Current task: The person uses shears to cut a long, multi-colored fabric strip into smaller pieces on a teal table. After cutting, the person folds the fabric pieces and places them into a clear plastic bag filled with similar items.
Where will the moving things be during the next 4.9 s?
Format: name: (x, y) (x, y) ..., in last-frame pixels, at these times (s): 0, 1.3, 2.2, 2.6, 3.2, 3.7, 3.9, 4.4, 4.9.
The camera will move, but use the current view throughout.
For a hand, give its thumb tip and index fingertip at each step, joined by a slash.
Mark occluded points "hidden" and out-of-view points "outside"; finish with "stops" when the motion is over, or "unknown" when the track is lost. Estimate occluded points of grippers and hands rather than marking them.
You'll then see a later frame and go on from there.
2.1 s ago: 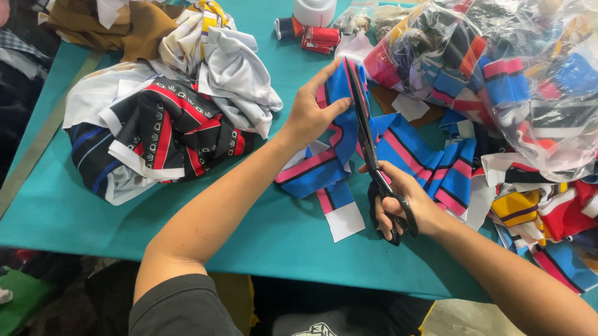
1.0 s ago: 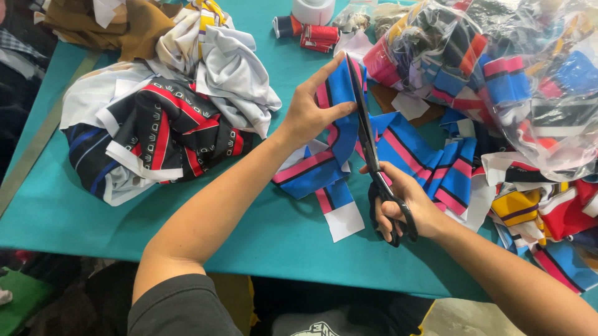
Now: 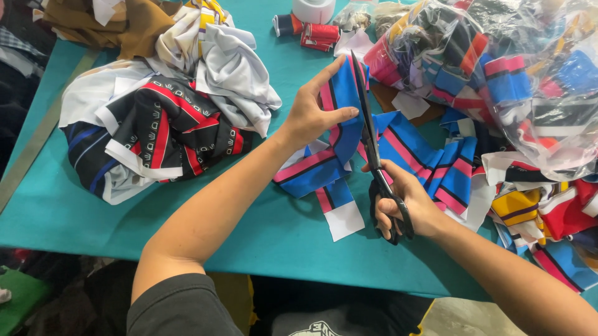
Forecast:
black tailor's shears: (373, 161) (372, 161) (370, 162) (371, 161) (370, 162) (398, 162) (434, 125) (412, 117) (421, 106)
blue and pink striped fabric strip: (344, 141) (343, 140) (343, 141) (343, 141) (342, 141) (336, 132) (336, 133) (337, 133) (331, 135)
left hand: (358, 111)/(344, 57) (355, 105)/(345, 55) (359, 111)/(342, 47) (361, 116)/(343, 47) (343, 89)/(339, 54) (304, 75)/(317, 60) (306, 79)/(324, 67) (316, 87)/(335, 79) (326, 94)/(346, 93)
right hand: (380, 206)/(361, 174) (381, 206)/(358, 172) (372, 208)/(359, 174) (377, 207)/(360, 174) (374, 207)/(358, 173) (405, 219)/(387, 169) (414, 192)/(419, 140) (389, 162)/(412, 117) (413, 147)/(437, 116)

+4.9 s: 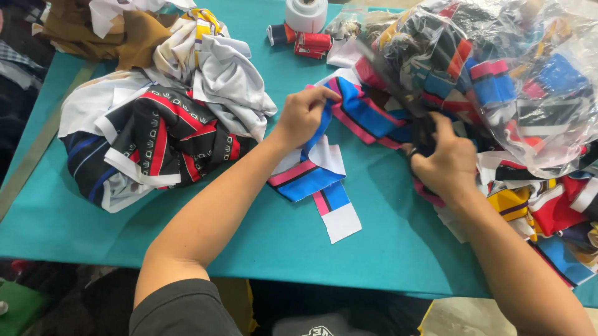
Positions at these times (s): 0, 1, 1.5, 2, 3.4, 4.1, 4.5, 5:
black tailor's shears: (413, 108) (415, 105) (382, 130) (390, 120) (384, 142) (371, 151) (372, 153) (378, 150)
blue and pink striped fabric strip: (327, 138) (328, 143) (331, 145) (339, 146) (341, 148) (342, 149) (342, 149) (337, 148)
left hand: (321, 99)/(340, 97) (334, 114)/(350, 112) (344, 120)/(353, 113) (339, 125)/(362, 100) (353, 110)/(361, 105) (369, 120)/(362, 114) (367, 118)/(365, 115) (334, 113)/(345, 98)
right hand: (407, 148)/(429, 117) (406, 141)/(429, 116) (377, 167)/(394, 124) (380, 157)/(397, 120) (391, 183)/(373, 149) (397, 209)/(361, 160) (403, 211)/(363, 169) (433, 190)/(368, 154)

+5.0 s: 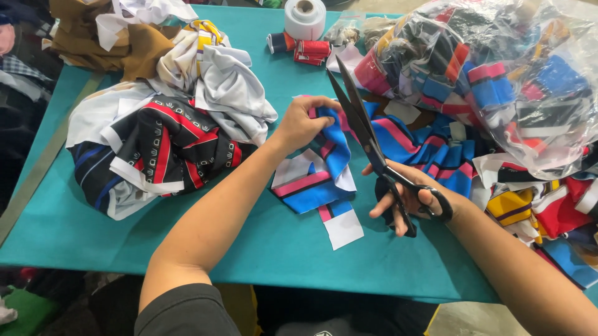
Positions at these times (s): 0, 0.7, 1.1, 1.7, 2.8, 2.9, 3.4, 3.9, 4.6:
black tailor's shears: (376, 157) (375, 164) (369, 171) (365, 171) (382, 166) (383, 166) (373, 169) (363, 172) (370, 161)
left hand: (333, 120)/(344, 105) (329, 118)/(339, 123) (341, 123)/(340, 128) (344, 127)/(346, 115) (321, 98)/(315, 76) (322, 99)/(315, 74) (321, 96)/(311, 71) (331, 117)/(326, 76) (328, 99)/(321, 74)
right hand: (430, 197)/(367, 161) (444, 194)/(366, 160) (407, 215)/(360, 165) (399, 216)/(358, 176) (451, 182)/(381, 162) (455, 183)/(381, 163) (432, 195)/(370, 171) (409, 212)/(356, 182) (401, 190)/(362, 161)

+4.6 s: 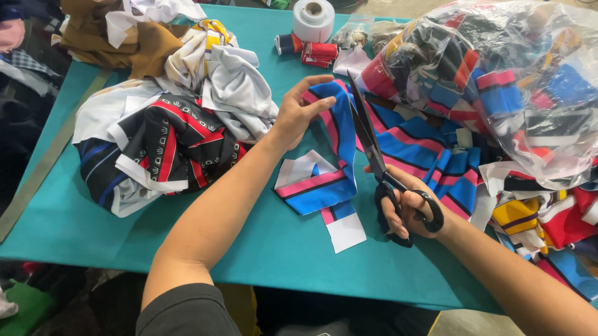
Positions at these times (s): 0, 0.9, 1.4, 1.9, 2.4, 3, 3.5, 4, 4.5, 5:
left hand: (336, 100)/(329, 74) (330, 97)/(325, 75) (335, 104)/(329, 68) (354, 121)/(333, 66) (356, 124)/(333, 66) (348, 112)/(331, 64) (351, 120)/(334, 66) (351, 121)/(334, 68) (353, 121)/(333, 63) (354, 126)/(330, 65)
right hand: (407, 193)/(368, 163) (397, 195)/(364, 170) (402, 194)/(368, 169) (401, 195)/(368, 170) (392, 200)/(366, 171) (394, 199)/(367, 170) (401, 197)/(367, 170) (394, 198)/(368, 171) (387, 202)/(368, 171) (388, 202)/(367, 169)

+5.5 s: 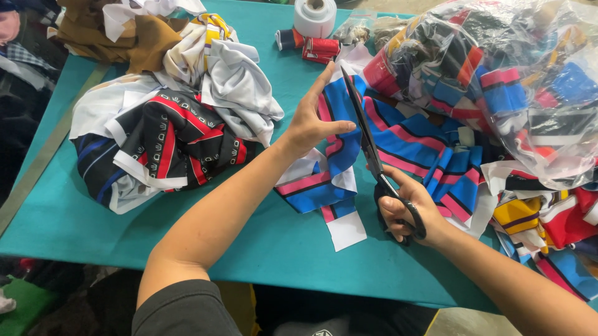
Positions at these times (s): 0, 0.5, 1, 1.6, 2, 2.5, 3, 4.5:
left hand: (355, 126)/(333, 64) (357, 131)/(333, 65) (343, 94)/(344, 89) (342, 94)/(342, 98) (338, 91)/(343, 101) (334, 90)/(342, 99) (336, 92)/(349, 100) (339, 101)/(357, 103)
right hand: (383, 202)/(368, 169) (380, 200)/(369, 169) (383, 202)/(368, 168) (387, 208)/(363, 167) (405, 212)/(364, 170) (395, 205)/(367, 166) (397, 205)/(369, 166) (381, 202)/(372, 165)

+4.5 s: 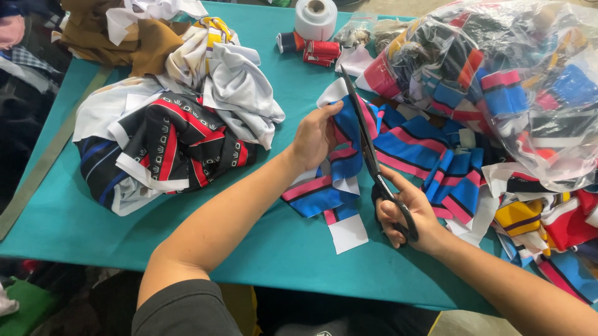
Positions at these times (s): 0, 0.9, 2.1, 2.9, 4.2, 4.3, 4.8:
black tailor's shears: (372, 164) (373, 164) (376, 163) (377, 163) (374, 166) (375, 165) (395, 145)
blue and pink striped fabric strip: (344, 160) (344, 161) (345, 162) (346, 163) (345, 164) (345, 163) (341, 172)
left hand: (341, 103)/(359, 105) (339, 100)/(352, 105) (344, 104)/(360, 107) (347, 107)/(363, 106) (345, 109)/(362, 114) (346, 109)/(363, 113) (362, 117)/(363, 118)
right hand: (383, 204)/(373, 167) (395, 209)/(370, 168) (402, 212)/(373, 166) (397, 212)/(374, 166) (378, 206)/(373, 169) (381, 204)/(374, 169) (383, 187)/(396, 139)

